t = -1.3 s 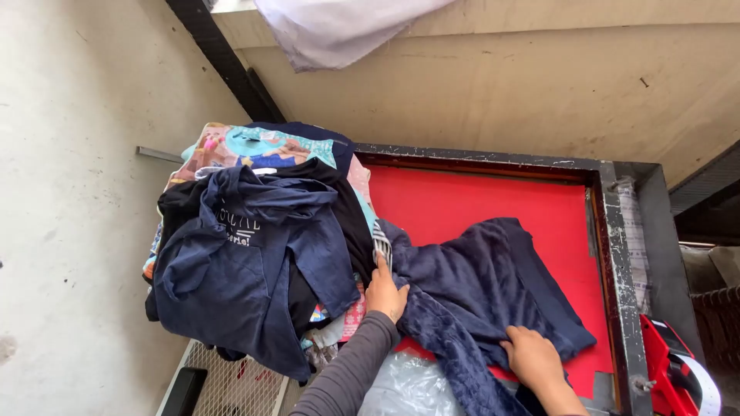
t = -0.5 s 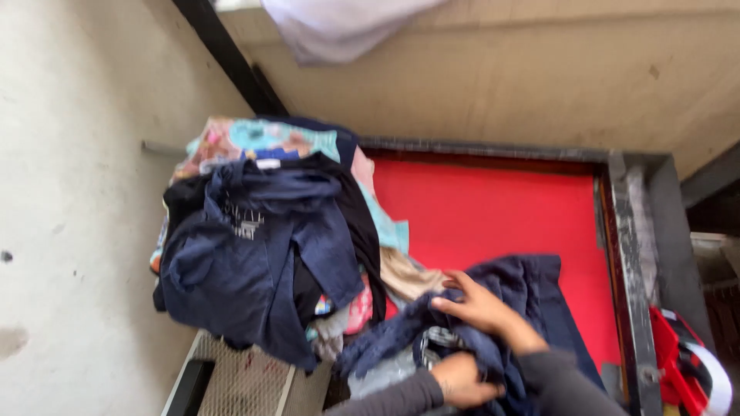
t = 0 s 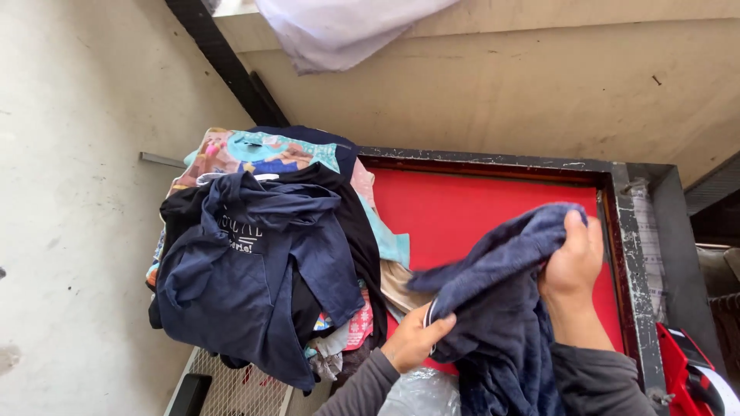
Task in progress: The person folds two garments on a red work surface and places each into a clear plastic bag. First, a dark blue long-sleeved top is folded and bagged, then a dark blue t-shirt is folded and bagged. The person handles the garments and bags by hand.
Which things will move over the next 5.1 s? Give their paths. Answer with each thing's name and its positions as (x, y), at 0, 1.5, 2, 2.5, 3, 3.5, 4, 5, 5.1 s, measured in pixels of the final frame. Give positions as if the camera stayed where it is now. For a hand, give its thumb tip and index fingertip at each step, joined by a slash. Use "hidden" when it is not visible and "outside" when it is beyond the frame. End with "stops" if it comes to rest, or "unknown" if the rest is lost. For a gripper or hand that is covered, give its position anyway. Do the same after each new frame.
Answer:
navy fleece long-sleeved top with striped collar: (503, 306) (492, 289) (489, 297) (490, 300) (492, 297) (489, 297) (491, 291) (492, 297) (493, 300)
left hand: (453, 318)/(458, 315) (413, 311)/(404, 278) (427, 375)/(425, 356) (407, 324)/(403, 313) (418, 350)/(407, 332) (398, 325)/(394, 330) (388, 331)/(385, 326) (388, 320)/(391, 312) (396, 319)/(399, 313)
right hand: (575, 215)/(566, 220) (511, 341)/(532, 311) (489, 412)/(521, 405) (549, 290)/(540, 283) (496, 376)/(517, 377) (506, 375)/(523, 344) (592, 411)/(578, 406) (577, 379)/(580, 370) (583, 367)/(589, 360)

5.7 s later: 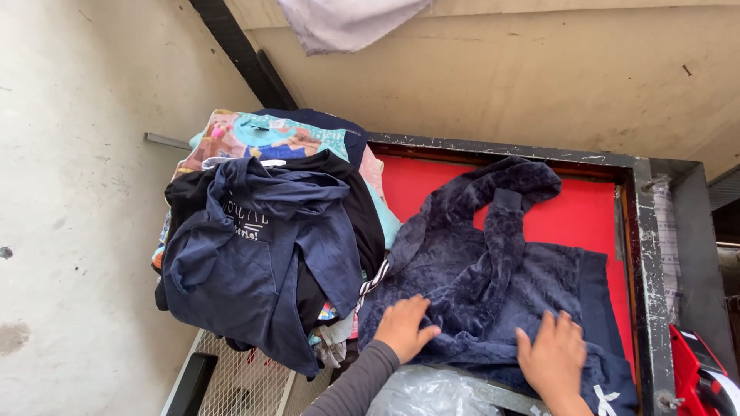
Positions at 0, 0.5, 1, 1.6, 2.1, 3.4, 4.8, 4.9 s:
navy fleece long-sleeved top with striped collar: (495, 289) (491, 288) (488, 296) (492, 297) (491, 300) (491, 294) (485, 321) (482, 323)
left hand: (437, 330)/(428, 302) (399, 295)/(401, 291) (412, 309)/(403, 285) (389, 348)/(395, 328) (380, 343)/(397, 319) (428, 257)/(423, 237) (434, 335)/(443, 330) (431, 345)/(435, 331)
right hand: (519, 333)/(549, 314) (519, 275)/(521, 265) (504, 259)/(522, 256) (585, 332)/(576, 340) (568, 400)/(565, 376) (543, 277)/(541, 262) (463, 259)/(495, 245) (469, 268)/(491, 252)

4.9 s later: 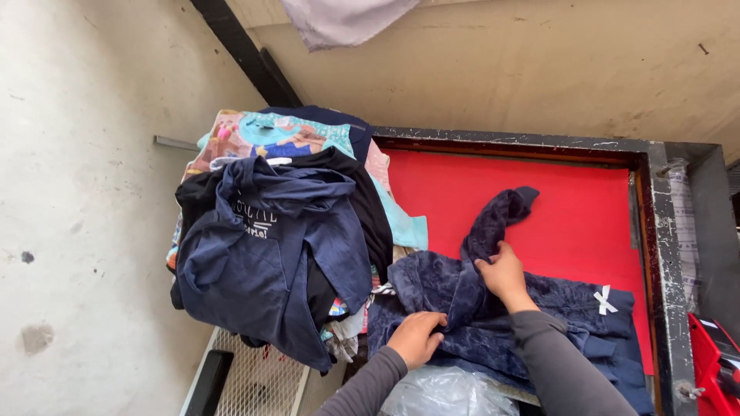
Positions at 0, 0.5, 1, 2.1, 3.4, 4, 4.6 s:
navy fleece long-sleeved top with striped collar: (491, 314) (503, 321) (503, 321) (503, 325) (504, 304) (512, 294) (508, 300)
left hand: (440, 337)/(445, 324) (486, 322)/(478, 297) (482, 344)/(473, 342) (406, 319)/(423, 313) (446, 295)/(445, 283) (467, 277)/(457, 263) (469, 265)/(446, 253)
right hand: (477, 260)/(499, 243) (540, 298)/(536, 305) (509, 270)/(511, 275) (604, 320)/(601, 309) (507, 304)/(523, 281) (508, 340)/(489, 308) (537, 292)/(541, 306)

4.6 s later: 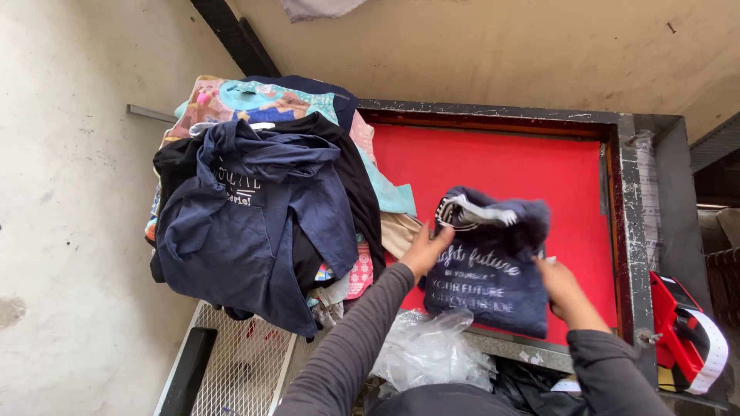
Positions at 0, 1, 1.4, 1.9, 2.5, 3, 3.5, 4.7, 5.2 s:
navy fleece long-sleeved top with striped collar: (488, 263) (497, 275) (497, 267) (494, 270) (499, 264) (513, 266) (520, 275) stops
clear plastic bag: hidden hidden hidden hidden hidden hidden hidden (415, 348) (431, 319)
left hand: (453, 228)/(430, 220) (456, 232)/(439, 233) (456, 272)/(456, 274) (417, 243)/(418, 261) (488, 284)/(484, 255) (439, 333)/(428, 332) (447, 294)/(445, 296) (388, 323)/(400, 328) (404, 376)/(413, 361)
right hand: (515, 255)/(519, 269) (561, 274)/(558, 275) (491, 287)/(505, 259) (503, 276)/(499, 265) (488, 288)/(503, 257) (514, 293)/(541, 256) (436, 343)/(443, 346) (441, 380)/(438, 348) (447, 275)/(438, 276)

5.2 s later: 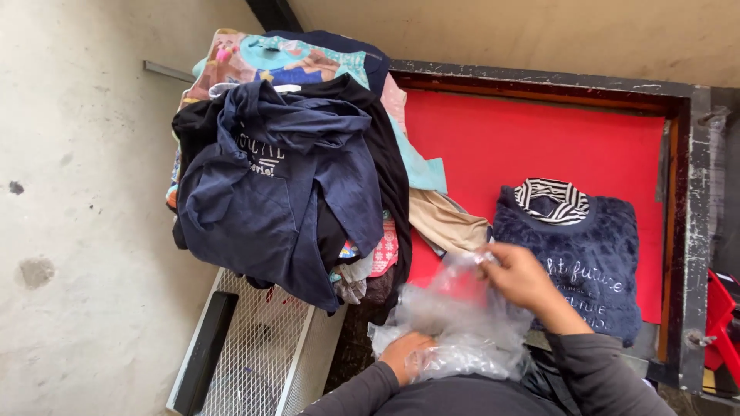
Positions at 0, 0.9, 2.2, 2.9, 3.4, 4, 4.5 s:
navy fleece long-sleeved top with striped collar: (569, 260) (569, 260) (569, 260) (569, 260) (569, 260) (569, 260) (608, 283)
clear plastic bag: (462, 306) (584, 267) (576, 179) (524, 220) (515, 210) (515, 208) (521, 202)
left hand: (427, 357)/(436, 343) (478, 247)/(475, 234) (416, 318)/(421, 319) (453, 331)/(449, 330) (514, 319)/(501, 274) (472, 265)/(479, 254) (456, 213)/(457, 208)
right hand: (482, 262)/(472, 262) (739, 269)/(720, 251) (683, 302)/(677, 267) (590, 296)/(587, 292) (594, 291)/(582, 304) (628, 282)/(619, 268) (612, 275)/(645, 257)

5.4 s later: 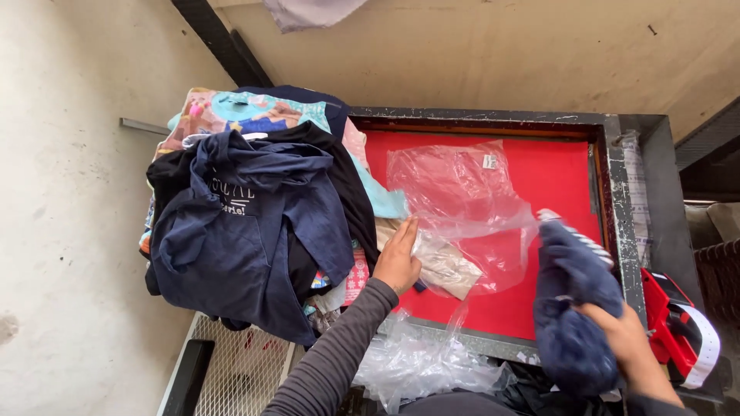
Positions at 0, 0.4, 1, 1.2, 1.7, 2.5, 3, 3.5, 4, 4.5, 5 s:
navy fleece long-sleeved top with striped collar: (575, 303) (559, 305) (500, 320) (500, 319) (508, 287) (476, 301) (478, 289) (494, 298) (502, 288) (500, 268) (506, 253)
clear plastic bag: (460, 217) (467, 208) (461, 208) (460, 208) (462, 199) (459, 208) (470, 220) (493, 224) (489, 228) (482, 218) (477, 217)
left hand: (410, 258)/(418, 219) (452, 264)/(474, 222) (449, 260)/(453, 211) (444, 258)/(459, 215) (451, 263)/(473, 240) (465, 282)/(482, 269) (433, 290)/(409, 260) (444, 285)/(441, 262) (453, 261)/(434, 253) (455, 297)/(448, 263) (435, 277)/(437, 271)
right hand: (577, 310)/(583, 299) (554, 346)/(552, 307) (519, 348)/(492, 315) (521, 346)/(497, 309) (519, 290)/(519, 275) (498, 288)/(484, 276) (513, 313)/(507, 295) (526, 298)/(541, 297) (448, 347)/(476, 295) (468, 288)/(496, 258) (499, 274)/(524, 250)

